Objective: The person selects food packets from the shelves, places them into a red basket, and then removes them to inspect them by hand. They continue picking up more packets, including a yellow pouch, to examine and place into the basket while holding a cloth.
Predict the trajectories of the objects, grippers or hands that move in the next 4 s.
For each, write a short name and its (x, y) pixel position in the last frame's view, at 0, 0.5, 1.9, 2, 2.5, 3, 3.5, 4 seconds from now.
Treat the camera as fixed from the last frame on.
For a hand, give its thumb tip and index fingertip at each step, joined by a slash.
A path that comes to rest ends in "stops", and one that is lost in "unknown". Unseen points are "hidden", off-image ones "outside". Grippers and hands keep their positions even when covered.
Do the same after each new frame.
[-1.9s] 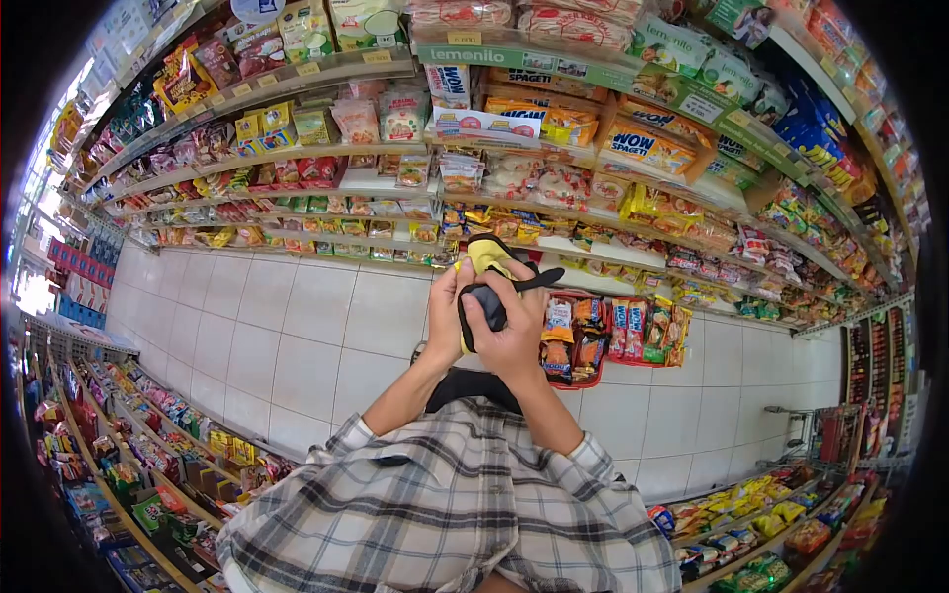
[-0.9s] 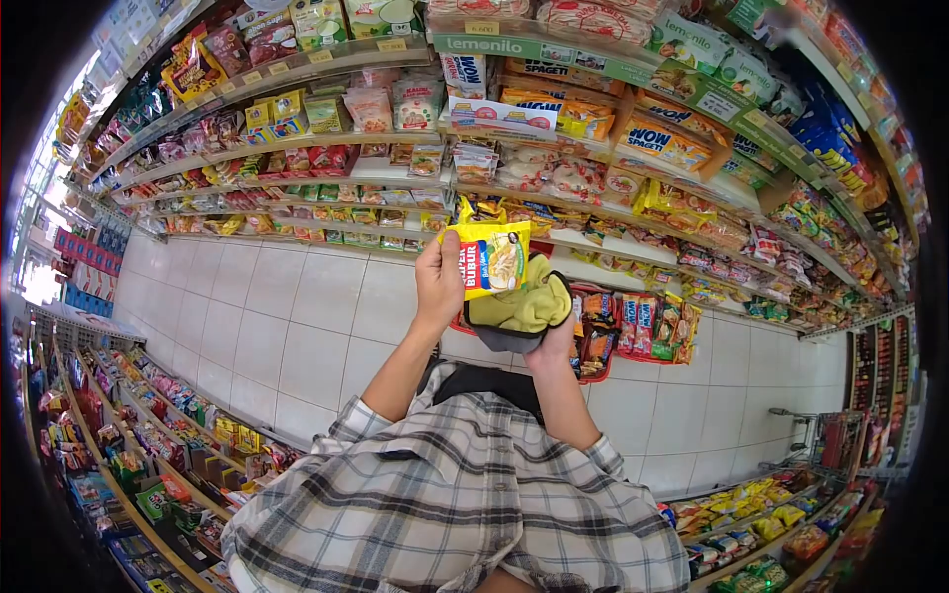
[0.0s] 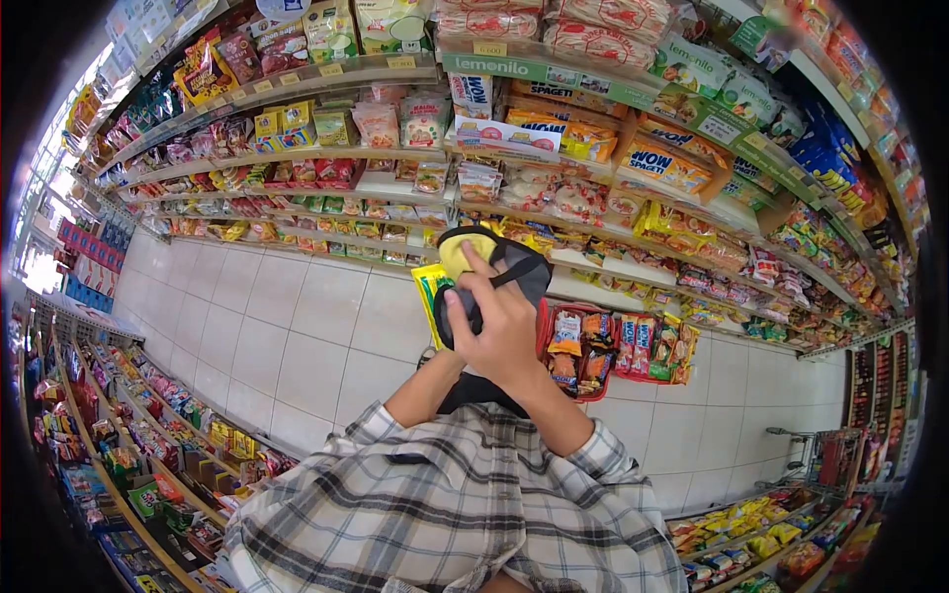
yellow and black cleaning cloth: (489, 274) (542, 298) (498, 365) (516, 355) (451, 284) (474, 258) (488, 236) (531, 311)
yellow Super Bubur packets: (434, 294) (463, 288) (441, 284) (442, 286) (420, 285) (421, 283) (462, 287) (491, 287)
left hand: (486, 279)/(506, 279) (490, 272)/(510, 269) (453, 269)/(472, 262) (460, 273)/(480, 267) (475, 287)/(493, 280) (466, 261)/(493, 247) (436, 272)/(470, 262) (484, 269)/(487, 252)
right hand: (452, 298)/(463, 291) (546, 314)/(555, 300) (521, 335)/(513, 330) (559, 313)/(548, 309) (443, 294)/(452, 280) (464, 261)/(472, 243) (535, 249)/(505, 245) (553, 282)/(536, 271)

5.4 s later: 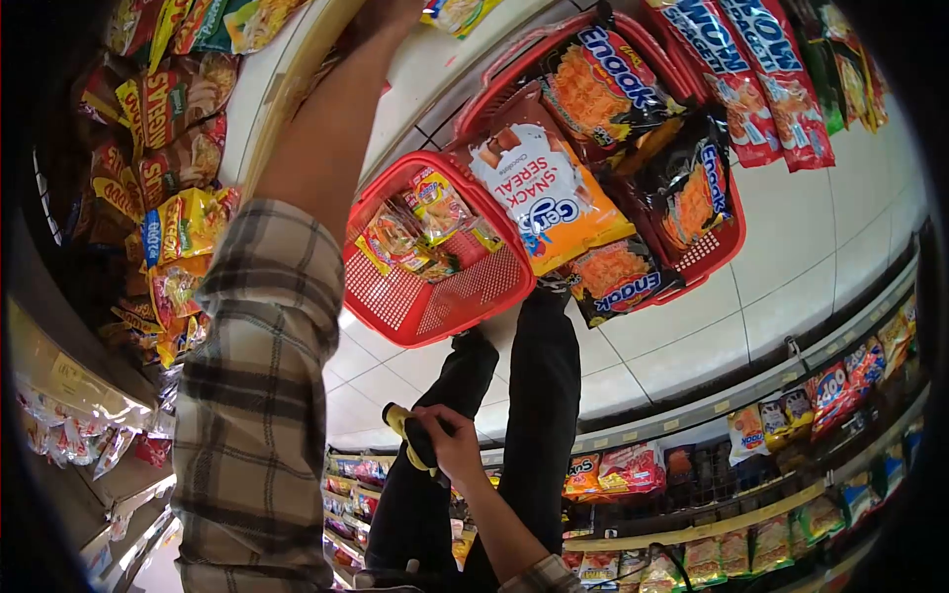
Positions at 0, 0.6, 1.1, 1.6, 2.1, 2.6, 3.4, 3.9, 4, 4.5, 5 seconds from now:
yellow and black cleaning cloth: (418, 439) (413, 432) (450, 431) (440, 443) (431, 456) outside hidden hidden hidden hidden hidden
yellow Super Bubur packets: (486, 236) (486, 236) (486, 236) (469, 235) (333, 407) hidden hidden hidden hidden hidden hidden
left hand: outside (422, 204)/(419, 202) (497, 221)/(487, 220) (472, 225)/(476, 223) (378, 363)/(374, 354) outside unknown
right hand: (420, 413)/(414, 418) (421, 409)/(416, 411) (426, 427)/(426, 421) (427, 436)/(429, 423) (433, 435)/(434, 436) outside unknown

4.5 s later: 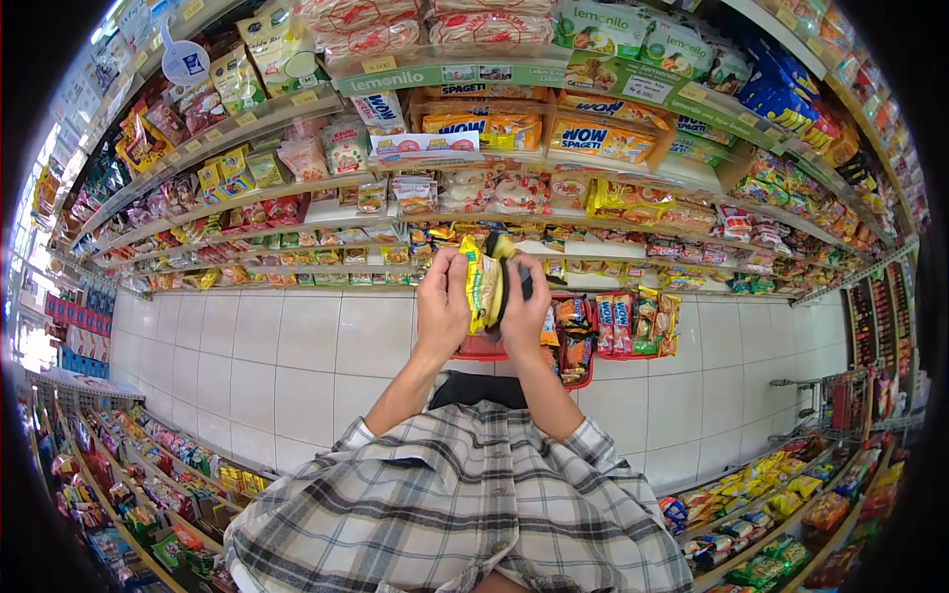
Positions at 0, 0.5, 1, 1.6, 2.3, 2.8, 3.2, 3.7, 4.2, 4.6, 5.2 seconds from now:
yellow and black cleaning cloth: (498, 282) (546, 277) (470, 298) (493, 271) (477, 245) (496, 322) (550, 335) (544, 351) (501, 372) (481, 362) (481, 359)
yellow Super Bubur packets: (476, 285) (488, 284) (417, 311) (426, 320) (444, 306) (469, 298) (508, 272) (573, 292) (553, 296) (541, 281) (538, 266)
left hand: (460, 257)/(469, 264) (439, 257)/(445, 258) (480, 269)/(492, 259) (468, 272)/(481, 261) (442, 271)/(455, 258) (459, 270)/(455, 264) (451, 251)/(463, 257) (514, 290)/(515, 279) (532, 300)/(528, 298) (534, 274)/(529, 267) (531, 251)/(526, 247)
right hand: (508, 264)/(510, 261) (548, 278)/(551, 277) (440, 328)/(450, 321) (513, 228)/(510, 227) (515, 255)/(495, 250) (515, 293)/(503, 289) (574, 305)/(559, 297) (557, 319)/(551, 311) (516, 365)/(511, 367) (486, 356)/(483, 358) (487, 354)/(483, 355)

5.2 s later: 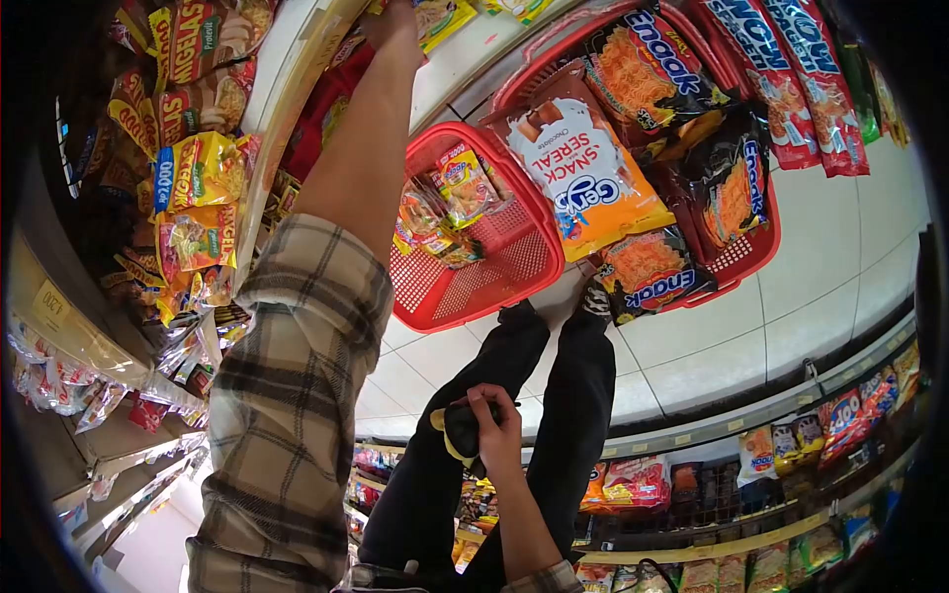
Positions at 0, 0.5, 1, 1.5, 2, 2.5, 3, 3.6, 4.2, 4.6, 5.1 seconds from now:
yellow and black cleaning cloth: (460, 431) (459, 434) (465, 440) (480, 430) (470, 427) (462, 519) hidden outside outside outside outside
red and yellow Sedaap pouches: (464, 185) (464, 185) (464, 185) (468, 180) (453, 183) (430, 467) hidden outside outside outside outside
left hand: outside/(386, 3) (437, 79)/(414, 68) (461, 211)/(472, 216) (467, 184)/(489, 176) (441, 194)/(463, 197) (418, 501)/(402, 460) unknown
right hand: (472, 394)/(469, 393) (468, 397)/(469, 396) (467, 406)/(470, 404) (479, 398)/(479, 399) (477, 391)/(480, 392) (453, 506)/(478, 455) unknown

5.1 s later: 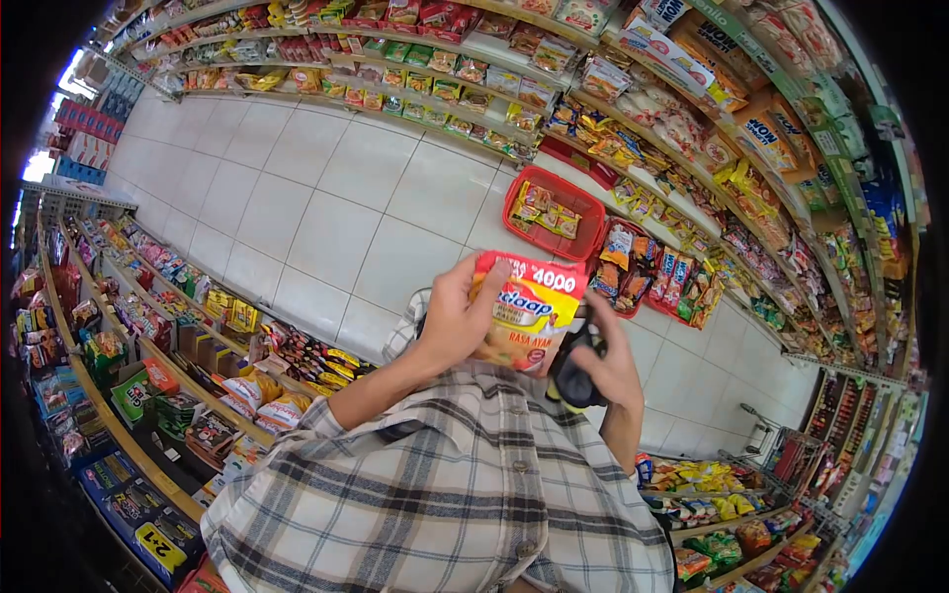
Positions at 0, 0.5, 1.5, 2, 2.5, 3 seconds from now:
yellow and black cleaning cloth: (575, 374) (554, 368) (543, 208) (531, 208) (566, 246) (467, 150)
red and yellow Sedaap pouches: (523, 313) (538, 294) (512, 184) (494, 172) (508, 177) (474, 206)
left hand: (506, 267)/(513, 273) (536, 237)/(519, 259) (471, 165)/(504, 172) (456, 156)/(485, 159) (443, 152)/(477, 156) (478, 171)/(514, 165)
right hand: (572, 337)/(580, 301) (538, 332)/(539, 306) (518, 226)/(540, 194) (520, 216)/(531, 195) (602, 214)/(573, 190) (463, 161)/(476, 116)

